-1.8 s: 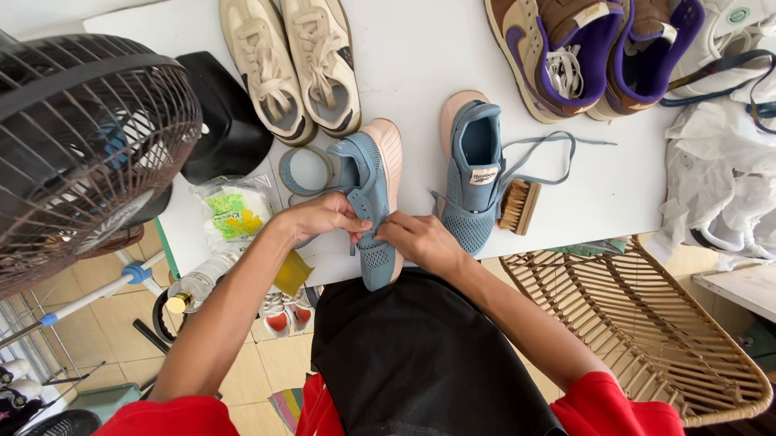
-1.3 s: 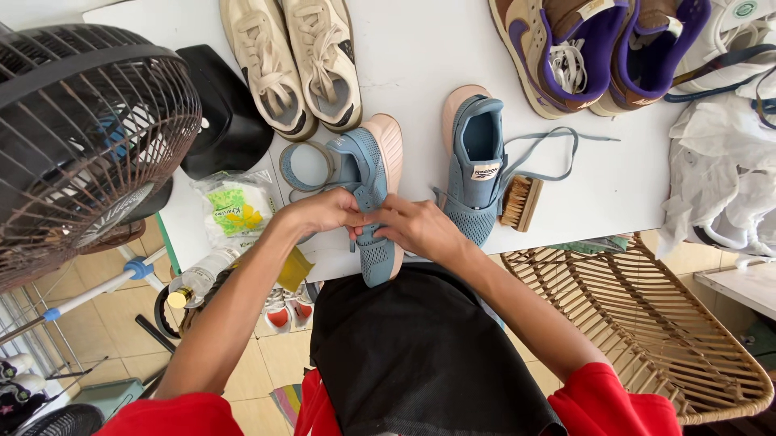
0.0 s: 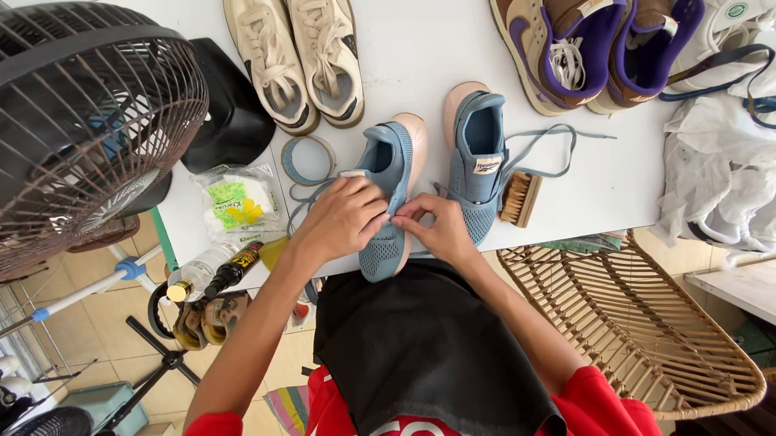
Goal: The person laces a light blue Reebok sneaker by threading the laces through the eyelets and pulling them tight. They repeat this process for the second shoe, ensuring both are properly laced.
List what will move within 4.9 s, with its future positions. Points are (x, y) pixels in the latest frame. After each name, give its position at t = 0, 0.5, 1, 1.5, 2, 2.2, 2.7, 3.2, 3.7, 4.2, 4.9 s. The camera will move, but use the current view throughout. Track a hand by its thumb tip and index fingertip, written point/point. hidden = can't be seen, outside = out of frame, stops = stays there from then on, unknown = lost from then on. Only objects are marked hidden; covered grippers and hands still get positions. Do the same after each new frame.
light blue Reebok sneaker: (389, 196) (389, 198) (393, 197) (397, 202) (404, 207) stops
light blue shoelace: (390, 222) (388, 221) (395, 223) (417, 219) (441, 207) (456, 206) (403, 244) (409, 255) (426, 250) (403, 245) (380, 236)
left hand: (388, 215)/(377, 215) (394, 205)/(392, 171) (400, 199)/(402, 189) (402, 202)/(396, 196) (404, 207)/(398, 190) (407, 209)/(394, 199) (390, 266)/(385, 256) (385, 259)/(388, 237) (382, 243)/(382, 232) (393, 242)/(388, 240) (375, 291)/(371, 255)
right hand: (393, 222)/(397, 215) (392, 222)/(397, 218) (404, 212)/(410, 217) (421, 201)/(439, 203) (530, 168)/(526, 177) (602, 152)/(591, 167) (414, 254)/(422, 251) (445, 281)/(438, 263) (519, 209)/(529, 207) (400, 267)/(421, 264) (416, 263)/(434, 234)

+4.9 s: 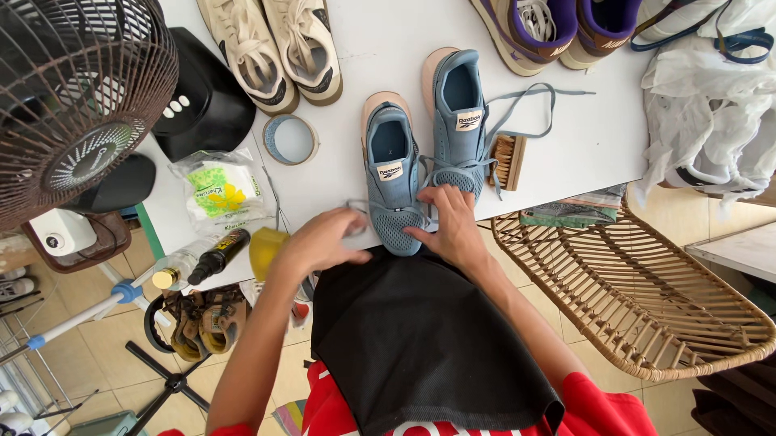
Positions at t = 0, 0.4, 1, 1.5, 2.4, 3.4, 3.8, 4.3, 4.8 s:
light blue Reebok sneaker: (392, 174) (391, 172) (393, 172) (389, 171) (389, 169) (391, 169) (390, 168) (381, 170) (373, 167)
light blue shoelace: (369, 208) (361, 216) (392, 211) (385, 239) (393, 208) (398, 206) (397, 206) (389, 211) (387, 204)
left hand: (368, 263)/(361, 230) (380, 269)/(370, 276) (402, 233)/(382, 224) (348, 337)/(333, 341) (389, 215)/(380, 209) (390, 211)/(383, 210) (390, 207)/(376, 217) (378, 224)/(371, 236) (374, 223)/(367, 230)
right hand: (406, 232)/(421, 199) (400, 231)/(420, 197) (409, 221)/(428, 197) (406, 217)/(420, 205) (408, 212)/(413, 207) (424, 206)/(421, 188) (404, 209)/(405, 209) (395, 203)/(394, 198) (407, 199)/(397, 187)

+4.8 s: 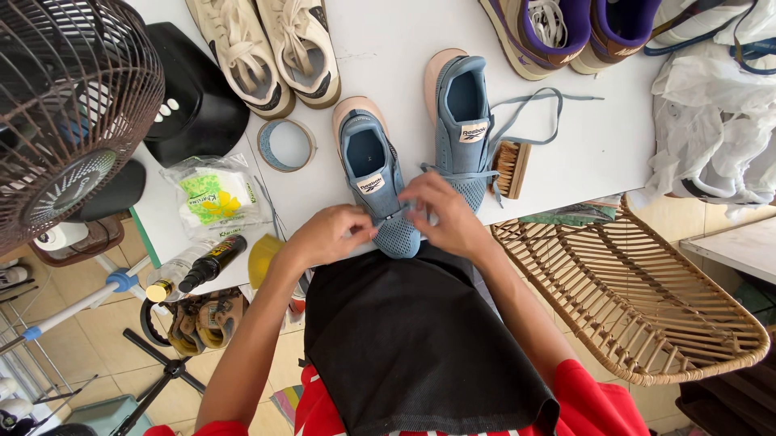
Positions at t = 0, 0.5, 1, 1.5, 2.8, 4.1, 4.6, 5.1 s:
light blue shoelace: (388, 218) (393, 212) (401, 202) (396, 198) (390, 197) (379, 234) (382, 215) (380, 265)
left hand: (374, 236)/(367, 242) (391, 188)/(370, 164) (393, 181)/(395, 157) (379, 211)/(360, 205) (391, 176)/(392, 170) (370, 256)/(373, 255) (371, 220)/(352, 213) (359, 275)/(358, 253)
right hand: (409, 214)/(399, 202) (407, 191)/(409, 192) (408, 180)/(407, 184) (419, 186)/(414, 177) (407, 186)/(403, 181) (394, 217)/(375, 219) (413, 204)/(403, 190) (378, 265)/(392, 269)

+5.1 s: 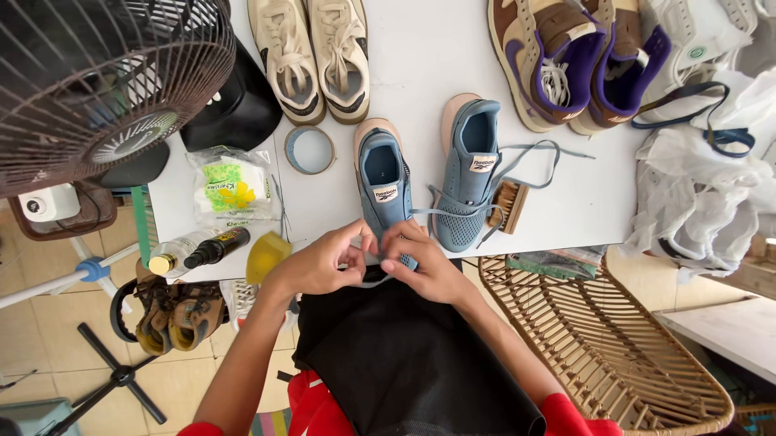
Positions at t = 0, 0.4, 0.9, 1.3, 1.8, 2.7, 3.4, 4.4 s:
light blue Reebok sneaker: (386, 193) (386, 193) (386, 193) (386, 193) (386, 193) (386, 193) (386, 193) (381, 212)
light blue shoelace: (383, 266) (405, 253) (393, 264) (404, 282) (404, 242) (395, 229) (380, 233) (414, 231)
left hand: (361, 274)/(363, 253) (393, 277)/(394, 246) (393, 284)/(382, 276) (404, 296)/(399, 307) (391, 265)/(387, 282) (365, 236)/(362, 256) (368, 230)/(360, 247) (399, 226)/(402, 201)
right hand: (382, 264)/(394, 271) (402, 257)/(410, 252) (400, 276)/(407, 274) (406, 283)/(408, 280) (374, 260)/(364, 242) (420, 222)/(426, 224) (382, 236)/(379, 234) (397, 252)/(400, 255)

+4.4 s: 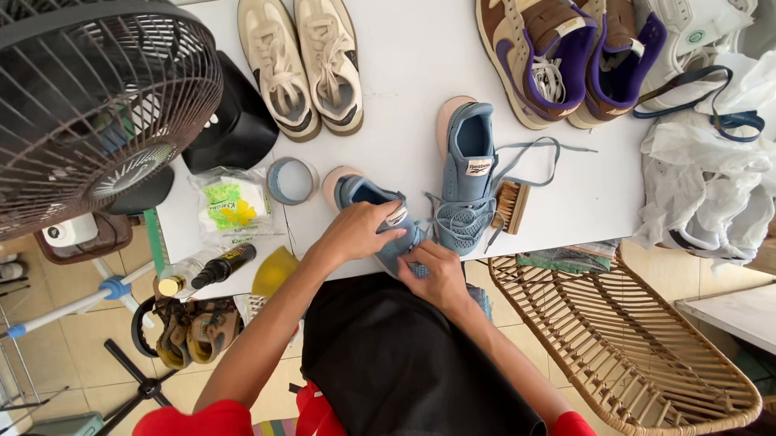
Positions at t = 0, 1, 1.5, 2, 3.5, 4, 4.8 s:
light blue shoelace: (416, 237) (409, 250) (407, 249) (409, 249) (398, 251) (400, 250) (402, 241)
left hand: (400, 234)/(402, 208) (378, 264)/(379, 246) (383, 264)/(381, 245) (381, 262)/(382, 247) (372, 264)/(372, 255) (375, 260)/(376, 254) (378, 258)/(381, 255)
right hand: (399, 259)/(403, 262) (384, 263)/(394, 277) (381, 262)/(391, 275) (382, 263)/(389, 272) (384, 268)/(382, 256) (384, 263)/(387, 263) (389, 258)/(394, 260)

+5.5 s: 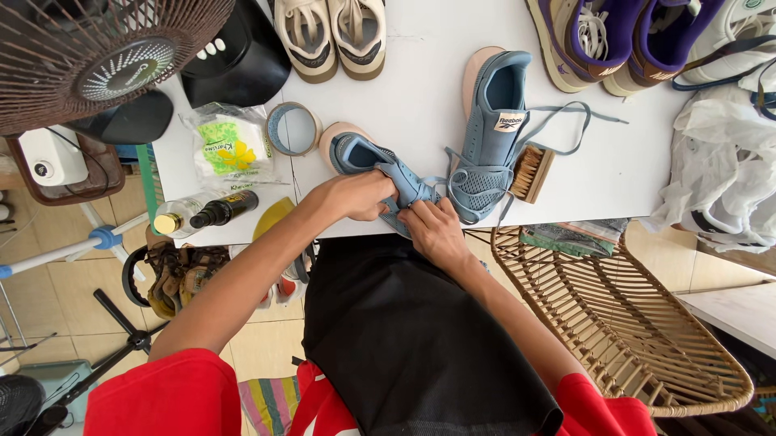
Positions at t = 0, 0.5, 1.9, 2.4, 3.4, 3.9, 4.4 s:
light blue shoelace: (416, 194) (417, 196) (417, 191) (421, 191) (422, 199) (400, 211) (395, 252)
left hand: (392, 213)/(386, 205) (388, 216)/(395, 213) (386, 212)/(391, 207) (388, 211)/(388, 207) (384, 200)/(372, 196) (402, 213)/(385, 215) (387, 307)/(378, 320)
right hand: (401, 216)/(405, 217) (402, 215)/(402, 216) (395, 214)/(404, 219) (388, 214)/(395, 212) (301, 211)/(302, 205) (405, 239)/(399, 196) (390, 222)/(400, 187)

